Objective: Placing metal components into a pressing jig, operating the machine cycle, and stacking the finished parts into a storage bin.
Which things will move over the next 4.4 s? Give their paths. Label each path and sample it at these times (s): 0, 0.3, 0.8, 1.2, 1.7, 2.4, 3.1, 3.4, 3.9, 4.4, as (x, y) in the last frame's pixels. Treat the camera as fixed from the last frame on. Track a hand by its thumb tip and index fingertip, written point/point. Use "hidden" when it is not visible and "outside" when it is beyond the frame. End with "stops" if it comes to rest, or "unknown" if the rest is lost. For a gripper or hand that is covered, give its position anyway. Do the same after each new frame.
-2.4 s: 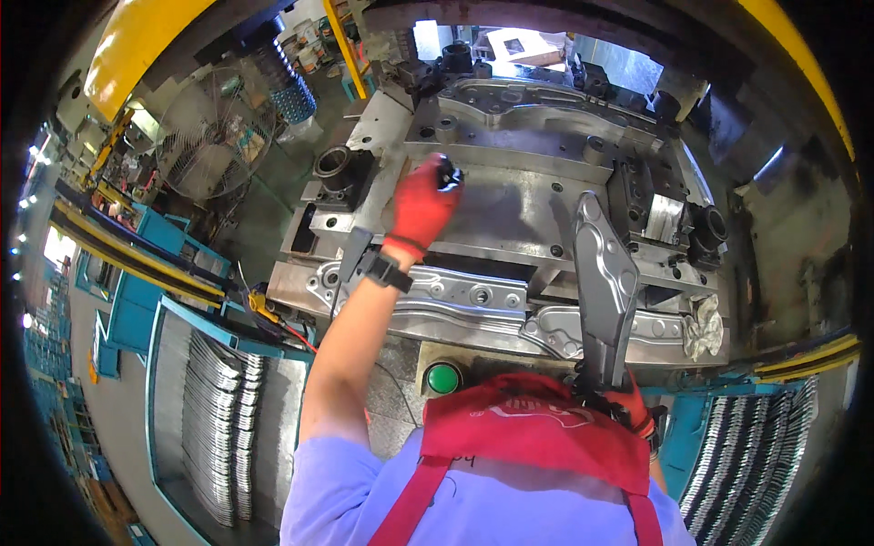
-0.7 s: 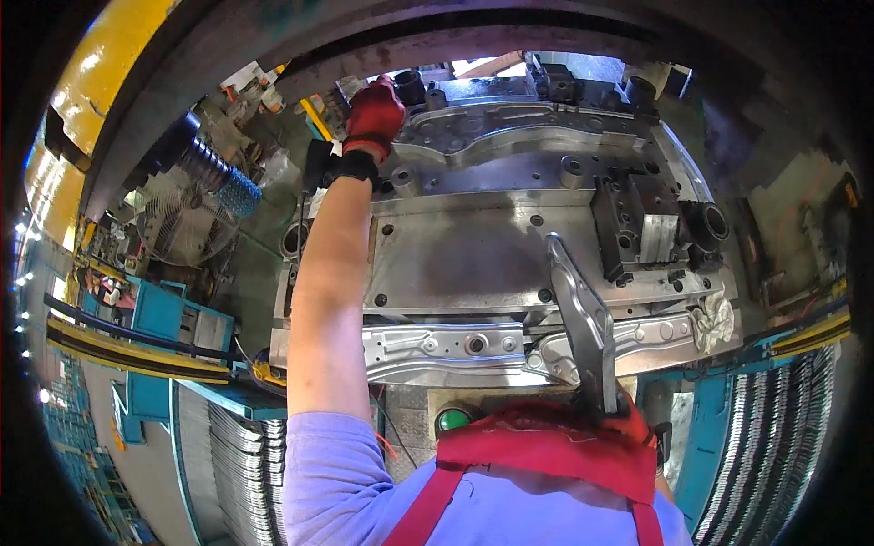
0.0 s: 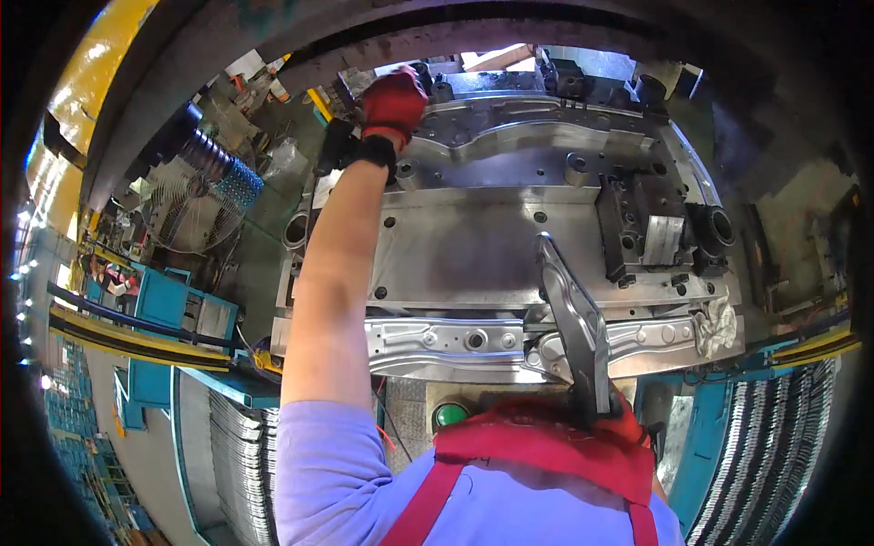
stamped metal bracket: (576, 328) (568, 333) (568, 339) (569, 341) (562, 341) hidden hidden hidden (608, 275) (509, 126)
left hand: (416, 81)/(404, 80) (390, 89)/(389, 76) (420, 95)/(424, 79) (402, 90)/(393, 83) (397, 91)/(397, 79) (401, 92)/(393, 93) (409, 114)/(397, 112) (417, 92)/(401, 91) (452, 260)/(435, 242) (410, 334)/(395, 305)

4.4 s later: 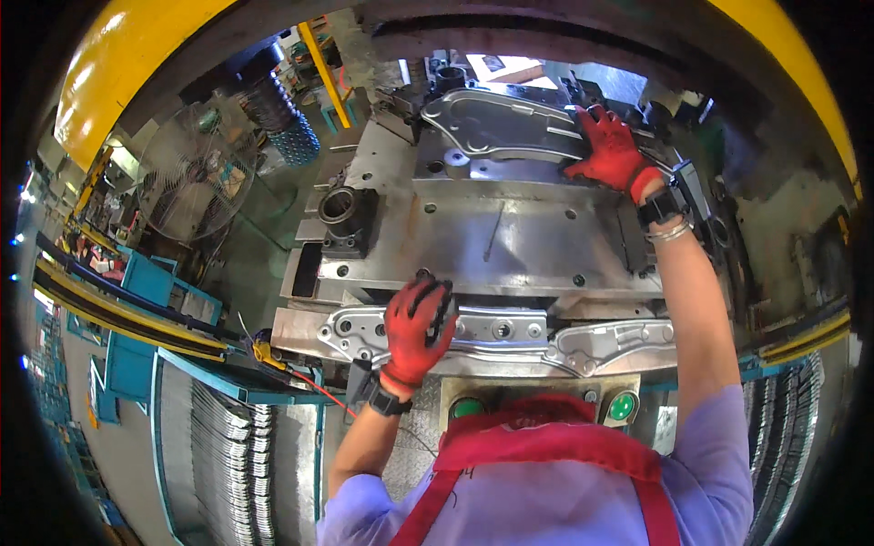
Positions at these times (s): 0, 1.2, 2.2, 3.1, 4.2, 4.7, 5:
stamped metal bracket: (546, 134) (545, 132) (545, 132) (545, 132) (545, 132) (545, 132) (571, 124)
stamped metal bracket: (621, 340) (621, 340) (621, 340) (612, 342) (640, 362) (715, 245) (703, 255)
left hand: (448, 319)/(441, 288) (425, 406)/(409, 391) (456, 411)/(437, 396) (455, 410)/(432, 391) (413, 418)/(403, 407) (521, 188)/(520, 152) (558, 146)/(552, 107)
right hand: (571, 174)/(578, 107) (614, 311)/(615, 266) (609, 412)/(639, 391) (620, 366)/(630, 319) (657, 397)/(668, 342) (682, 228)/(670, 211) (647, 224)/(639, 208)

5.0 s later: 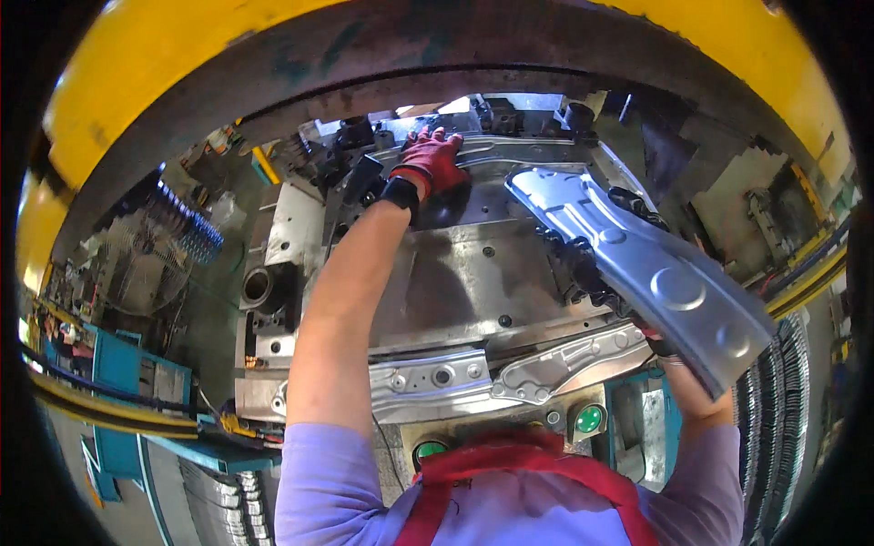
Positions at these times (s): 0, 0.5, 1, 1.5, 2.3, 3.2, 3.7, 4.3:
stamped metal bracket: (481, 147) (476, 143) (397, 270) (381, 377) stops
stamped metal bracket: (639, 262) (576, 300) (668, 329) (569, 257) (450, 154) (440, 156) (449, 155) (449, 155)
left hand: (468, 177)/(457, 136) (481, 168)/(469, 119) (372, 330)/(336, 256) (372, 407)/(369, 369) (350, 416)/(334, 391) (358, 424)/(341, 403) (345, 449)/(323, 435) (421, 448)/(410, 435)
right hand: (570, 244)/(561, 226) (569, 303)/(559, 276) (661, 399)/(646, 365) (605, 342)/(600, 278) (484, 175)/(468, 126) (483, 171)/(465, 132) (479, 217)/(473, 162) (575, 419)/(606, 394)

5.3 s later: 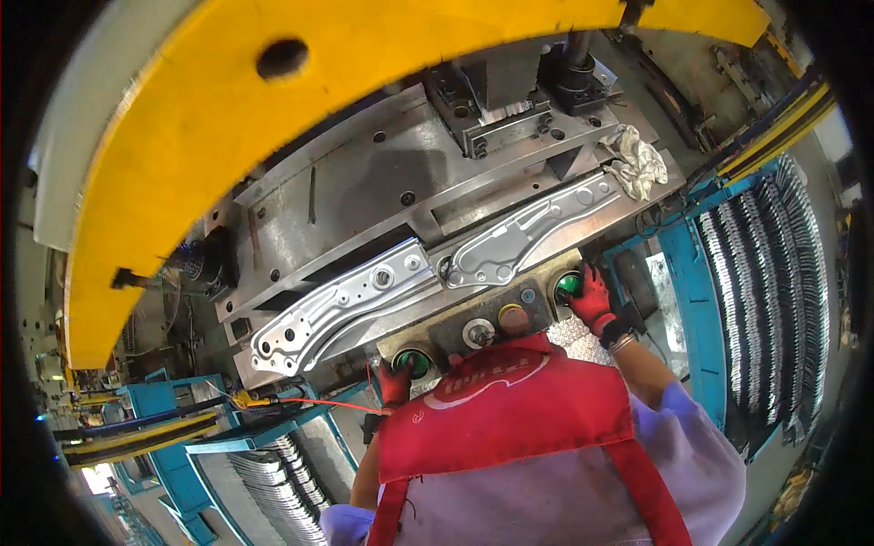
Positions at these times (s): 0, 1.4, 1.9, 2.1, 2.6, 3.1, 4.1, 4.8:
stamped metal bracket: (329, 70) (329, 70) (343, 51) (325, 56) (298, 242) (334, 308) stops
stamped metal bracket: (530, 229) (487, 168) (458, 152) (431, 168) (568, 168) (423, 94) (324, 74) (332, 72)
left hand: (408, 364)/(389, 359) (290, 282)/(264, 256) (347, 75)/(321, 39) (336, 74)/(315, 35) (282, 296)/(229, 244) (325, 342)/(311, 312) (307, 360)/(281, 347) (356, 387)/(341, 377)
right hand: (564, 297)/(585, 262) (497, 141)/(468, 136) (434, 118)/(422, 117) (447, 146)/(431, 149) (614, 250)/(594, 217) (539, 175)/(517, 105) (363, 74)/(332, 41) (479, 220)/(450, 169)

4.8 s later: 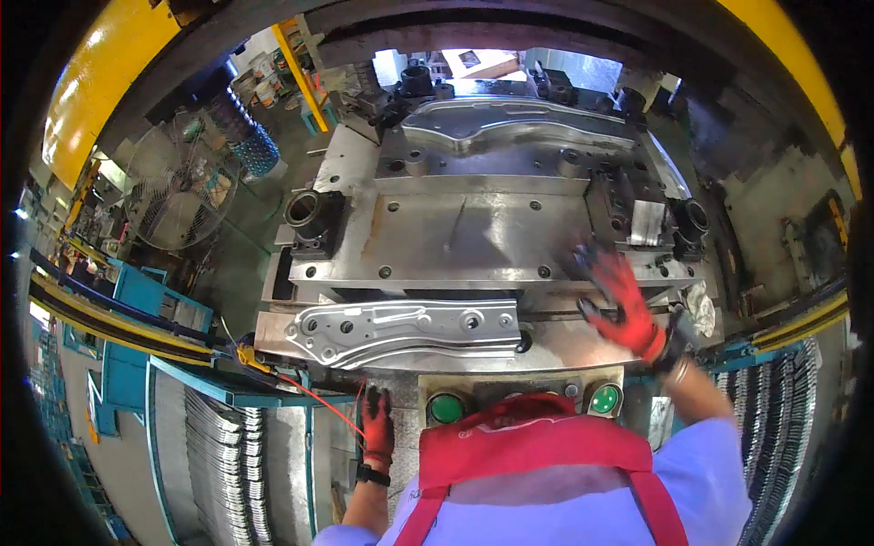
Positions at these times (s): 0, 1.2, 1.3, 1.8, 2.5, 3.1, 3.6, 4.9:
stamped metal bracket: (519, 126) (519, 126) (519, 126) (519, 126) (543, 119) (536, 108) (411, 318) (401, 310)
left hand: (385, 401)/(371, 384) (443, 410)/(423, 395) (438, 410)/(419, 397) (438, 324)/(434, 302) (527, 140)/(516, 105) (530, 138)/(515, 87) (389, 350)/(381, 281) (410, 340)/(399, 286)
right hand: (589, 315)/(592, 266) (596, 399)/(624, 380) (595, 400)/(624, 380) (603, 382)/(622, 372) (589, 376)/(624, 373) (593, 375)/(624, 372) (595, 372)/(627, 366) (604, 358)/(630, 347)

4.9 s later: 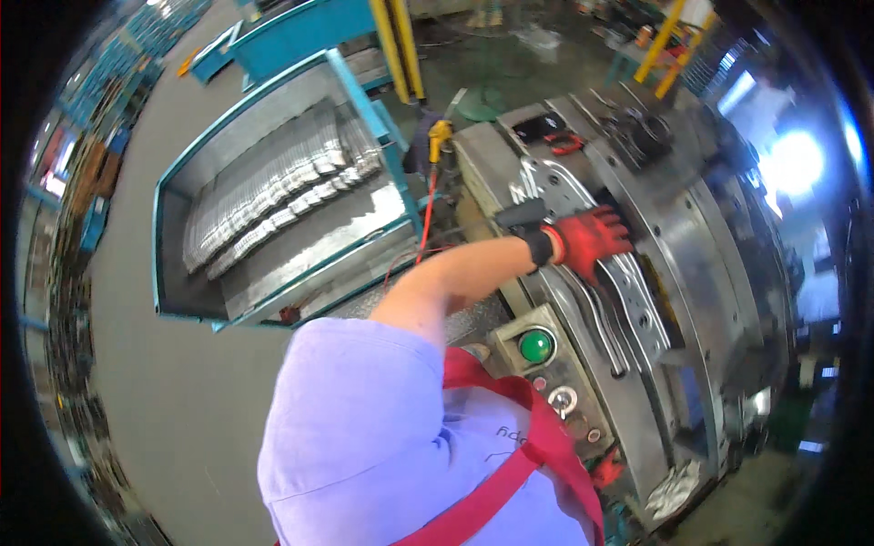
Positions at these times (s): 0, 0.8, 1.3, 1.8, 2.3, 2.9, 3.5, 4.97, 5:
stack of stamped metal brackets: hidden hidden (580, 252) (581, 268) (581, 300) (416, 139) (363, 180) hidden hidden
left hand: (591, 282)/(632, 247) (550, 175)/(553, 185) (565, 197)/(568, 190) (534, 220)/(533, 208) (451, 277)/(488, 226) (333, 255)/(351, 231) (358, 242)/(376, 237) (395, 208)/(409, 210) (402, 213)/(415, 215)
right hand: (610, 444)/(623, 458) (598, 329)/(594, 306) (591, 298)/(583, 287) (612, 313)/(610, 297) (542, 334)/(550, 332) (413, 192)/(408, 193) (366, 182)/(362, 182) (454, 254)/(449, 251) (455, 252)/(451, 249)

